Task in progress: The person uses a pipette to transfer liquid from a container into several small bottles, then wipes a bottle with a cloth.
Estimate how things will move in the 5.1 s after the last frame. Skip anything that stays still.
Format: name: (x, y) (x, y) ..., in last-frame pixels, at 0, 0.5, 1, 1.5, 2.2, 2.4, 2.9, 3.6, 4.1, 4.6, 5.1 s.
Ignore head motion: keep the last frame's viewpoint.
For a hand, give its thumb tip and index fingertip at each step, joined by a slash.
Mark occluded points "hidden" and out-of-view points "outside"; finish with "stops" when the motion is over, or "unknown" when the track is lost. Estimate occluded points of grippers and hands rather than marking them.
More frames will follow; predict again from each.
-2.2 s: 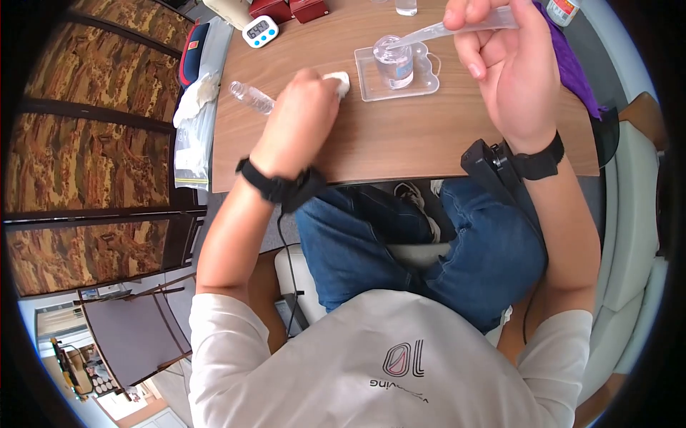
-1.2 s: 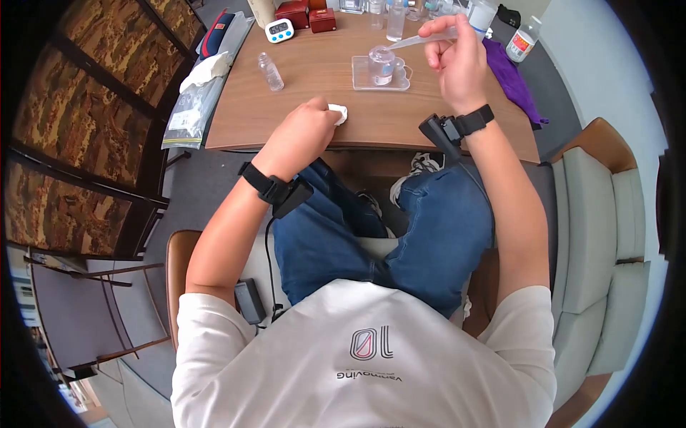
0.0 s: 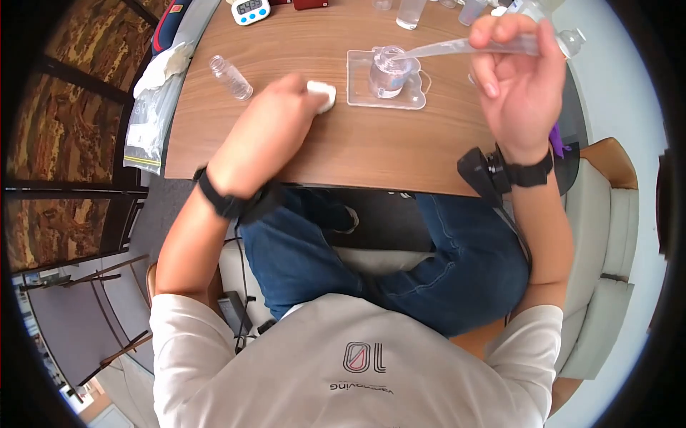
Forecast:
clear plastic pipette: (467, 46) (452, 51) (438, 45) (412, 33) (416, 37) (412, 39) (416, 42) (460, 31) (464, 37) (463, 37) (419, 46)
small clear bottle: (232, 78) (232, 78) (232, 78) (326, 33) (355, 39) (354, 25) (342, 58) (348, 66) stops
folded white tissue: (320, 95) (184, 87) (197, 58) stops
left hand: (308, 108)/(322, 98) (175, 101)/(179, 90) (221, 96)/(217, 63) (324, 56)/(319, 30) (349, 62)/(356, 29) (344, 48)/(356, 15) (331, 74)/(336, 45) (337, 82)/(344, 53) (337, 82)/(346, 52) (338, 81)/(345, 52) (335, 76)/(343, 49)
right hand: (550, 33)/(506, 38) (528, 42)/(476, 44) (493, 16)/(445, 27) outside/(408, 24) (446, 8)/(405, 30) (443, 13)/(403, 32) (445, 16)/(405, 36) (542, 29)/(494, 26) (543, 36)/(496, 30) (548, 33)/(488, 25) (451, 14)/(410, 38)

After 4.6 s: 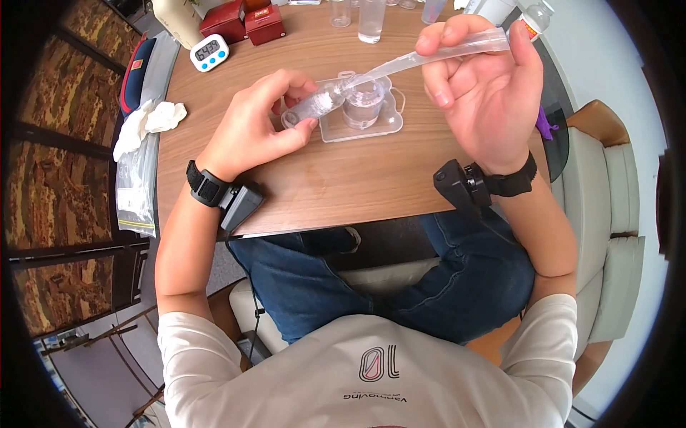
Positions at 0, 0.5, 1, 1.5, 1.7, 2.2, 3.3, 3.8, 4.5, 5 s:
clear plastic pipette: (429, 56) (383, 73) (389, 68) (454, 49) (436, 52) (424, 53) (388, 70) (424, 57) (424, 54) (403, 67)
right hand: (522, 29)/(455, 38) (412, 29)/(373, 65) (428, 29)/(375, 61) (536, 29)/(482, 36) (533, 29)/(482, 31) (527, 26)/(457, 34) (420, 27)/(376, 64) (498, 9)/(445, 39) (521, 23)/(455, 38) (465, 16)/(405, 52)

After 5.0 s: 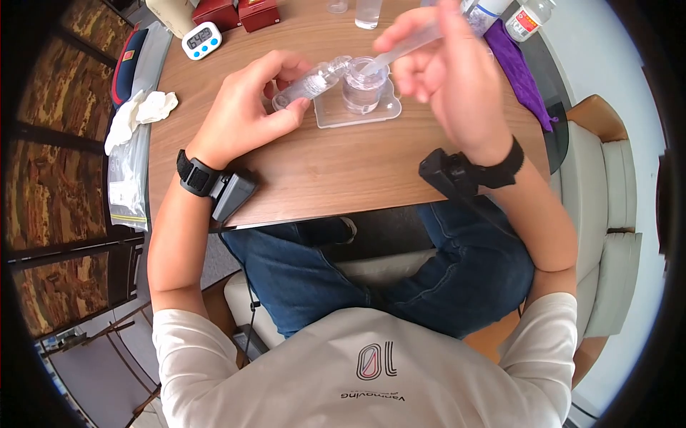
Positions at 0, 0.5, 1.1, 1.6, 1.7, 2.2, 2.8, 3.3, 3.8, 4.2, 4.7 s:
clear plastic pipette: (403, 49) (392, 50) (397, 50) (431, 35) (423, 36) (433, 32) (390, 50) (391, 50) (446, 30) (427, 32) (440, 27)
right hand: outside/(405, 34) (430, 6)/(378, 43) (430, 13)/(384, 45) (533, 12)/(477, 11) (529, 10)/(466, 14) (549, 15)/(478, 15) (425, 5)/(378, 41) (428, 6)/(379, 42) (544, 6)/(487, 13) (521, 5)/(458, 14) (553, 11)/(481, 11)

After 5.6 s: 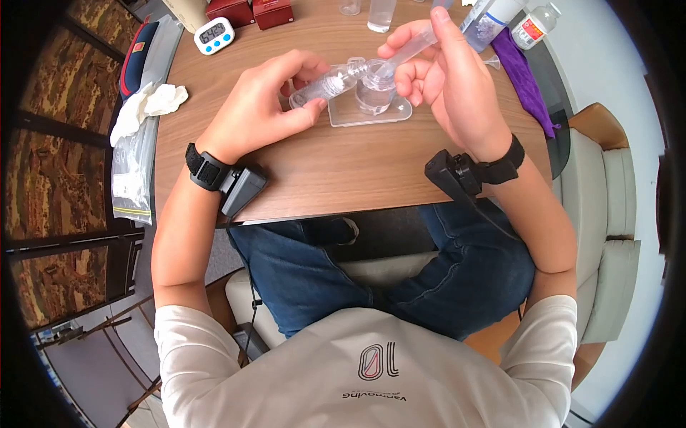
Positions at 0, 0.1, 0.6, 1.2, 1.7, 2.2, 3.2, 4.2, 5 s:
clear plastic pipette: (407, 51) (407, 51) (409, 52) (443, 38) (446, 36) (407, 51) (406, 51) (452, 36) (443, 36)
right hand: (442, 12)/(397, 43) (443, 12)/(397, 43) (440, 19)/(395, 42) (532, 19)/(482, 20) (547, 18)/(485, 22) (444, 9)/(399, 42) (441, 10)/(396, 44) (541, 18)/(496, 19) (544, 16)/(479, 18)

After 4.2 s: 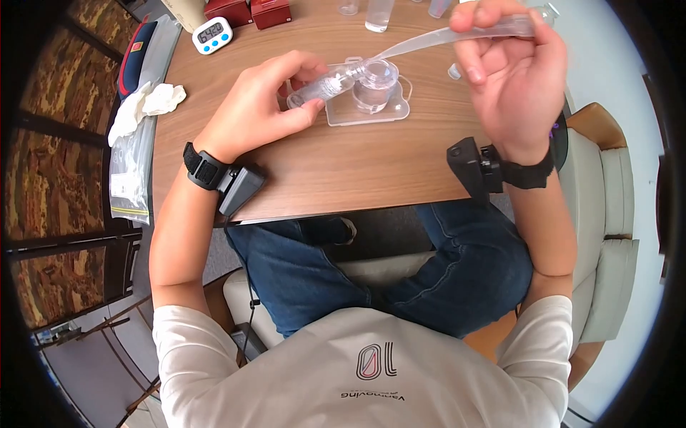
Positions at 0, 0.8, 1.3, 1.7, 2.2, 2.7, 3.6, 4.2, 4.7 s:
clear plastic pipette: (450, 35) (441, 36) (404, 51) (405, 51) (406, 51) (469, 30) (442, 39) (406, 52) (406, 52)
right hand: (539, 18)/(494, 18) (542, 16)/(477, 18) (443, 8)/(397, 42) (441, 10)/(395, 42) (438, 17)/(395, 44) (559, 23)/(512, 20) (543, 20)/(482, 25) (445, 10)/(397, 44) (444, 10)/(395, 44)

